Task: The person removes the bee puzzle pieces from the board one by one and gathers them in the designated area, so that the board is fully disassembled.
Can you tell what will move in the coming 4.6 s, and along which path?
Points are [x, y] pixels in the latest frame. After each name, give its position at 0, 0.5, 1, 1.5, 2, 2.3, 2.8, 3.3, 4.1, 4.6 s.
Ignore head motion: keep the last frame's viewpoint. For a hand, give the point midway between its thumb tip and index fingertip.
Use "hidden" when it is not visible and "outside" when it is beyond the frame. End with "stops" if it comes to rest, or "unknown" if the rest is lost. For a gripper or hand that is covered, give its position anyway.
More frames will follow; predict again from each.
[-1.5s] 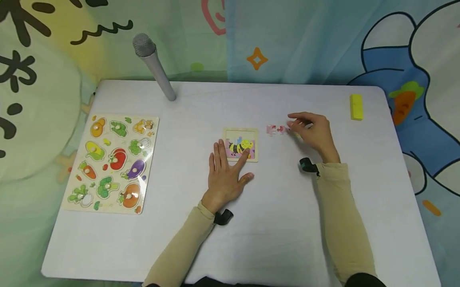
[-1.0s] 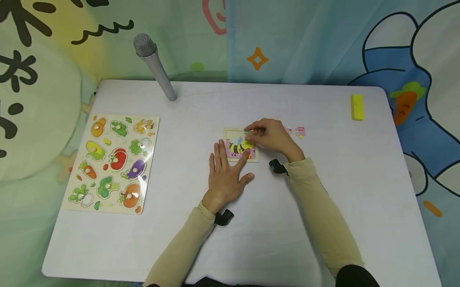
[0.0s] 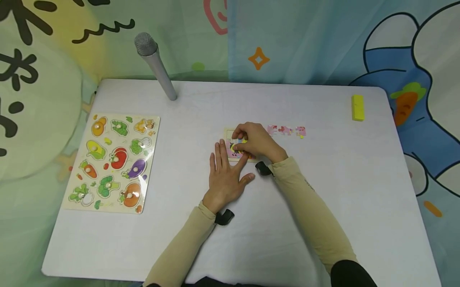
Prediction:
pink puzzle piece with bee tail: [232, 143] [233, 143] [249, 134] [270, 132] [275, 139] [274, 142] stops
right hand: [239, 144] [239, 142] [256, 131] [277, 130] [282, 139] [282, 142] [282, 143] [282, 144] [282, 144] [278, 137]

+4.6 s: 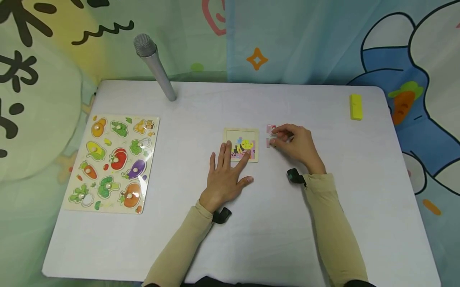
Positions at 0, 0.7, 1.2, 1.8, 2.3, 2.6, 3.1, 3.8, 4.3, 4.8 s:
puzzle piece with bee stripes and blue wings: [241, 145] [241, 145] [241, 145] [241, 145] [241, 144] [240, 143] [239, 143] [240, 142] [263, 133] [282, 136]
right hand: [276, 137] [248, 141] [246, 143] [247, 142] [247, 142] [246, 142] [244, 142] [247, 141] [270, 132] [289, 134]

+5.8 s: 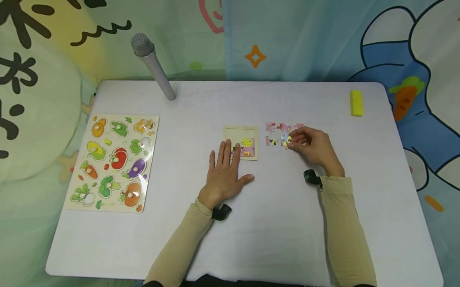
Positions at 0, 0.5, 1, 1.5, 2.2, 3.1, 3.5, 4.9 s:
right hand: [294, 141] [293, 142] [293, 142] [289, 137] [259, 142] stops

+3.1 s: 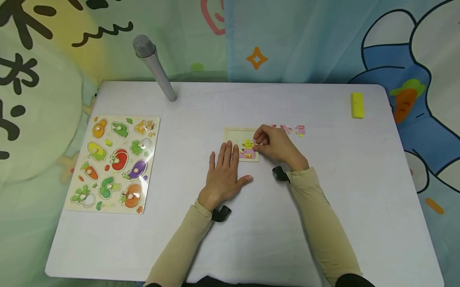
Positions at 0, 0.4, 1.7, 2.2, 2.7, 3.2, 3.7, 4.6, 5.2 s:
puzzle piece with yellow bee face: [249, 144] [250, 145] [251, 142] [257, 134] [285, 128] [305, 133] [305, 141] stops
right hand: [260, 144] [260, 144] [259, 141] [266, 134] [292, 129] [312, 133] [312, 141] [309, 144] [309, 144]

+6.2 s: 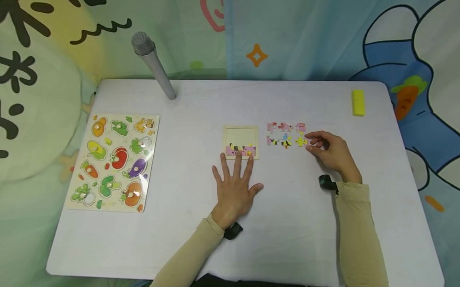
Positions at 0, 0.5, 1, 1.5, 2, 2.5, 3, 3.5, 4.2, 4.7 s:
pink corner puzzle piece: [231, 151] [231, 145] [231, 141] [231, 140] [231, 140] [231, 140] [231, 141] [231, 141] [238, 134] [262, 130]
pink puzzle piece with bee belly: [241, 151] [241, 145] [241, 142] stops
left hand: [262, 170] [259, 165] [259, 161] [259, 160] unknown
right hand: [310, 142] [310, 142] [310, 142] [299, 135] [263, 131] [240, 135] [239, 135] [237, 137] [244, 130] [268, 128]

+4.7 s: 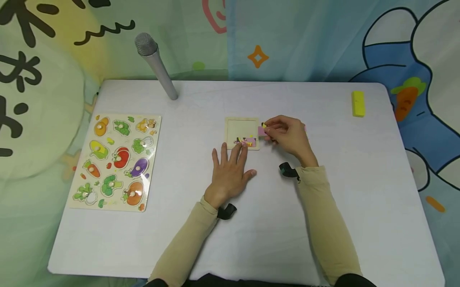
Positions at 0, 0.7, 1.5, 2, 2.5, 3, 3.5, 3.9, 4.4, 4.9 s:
pink corner puzzle piece: [263, 130] [276, 145] [274, 155] [274, 155] [274, 155] [273, 155] [273, 156] [273, 156] [273, 156] hidden
right hand: [269, 128] [283, 144] [280, 156] [280, 157] [280, 157] [280, 157] [280, 157] [279, 154] [254, 138] [245, 141]

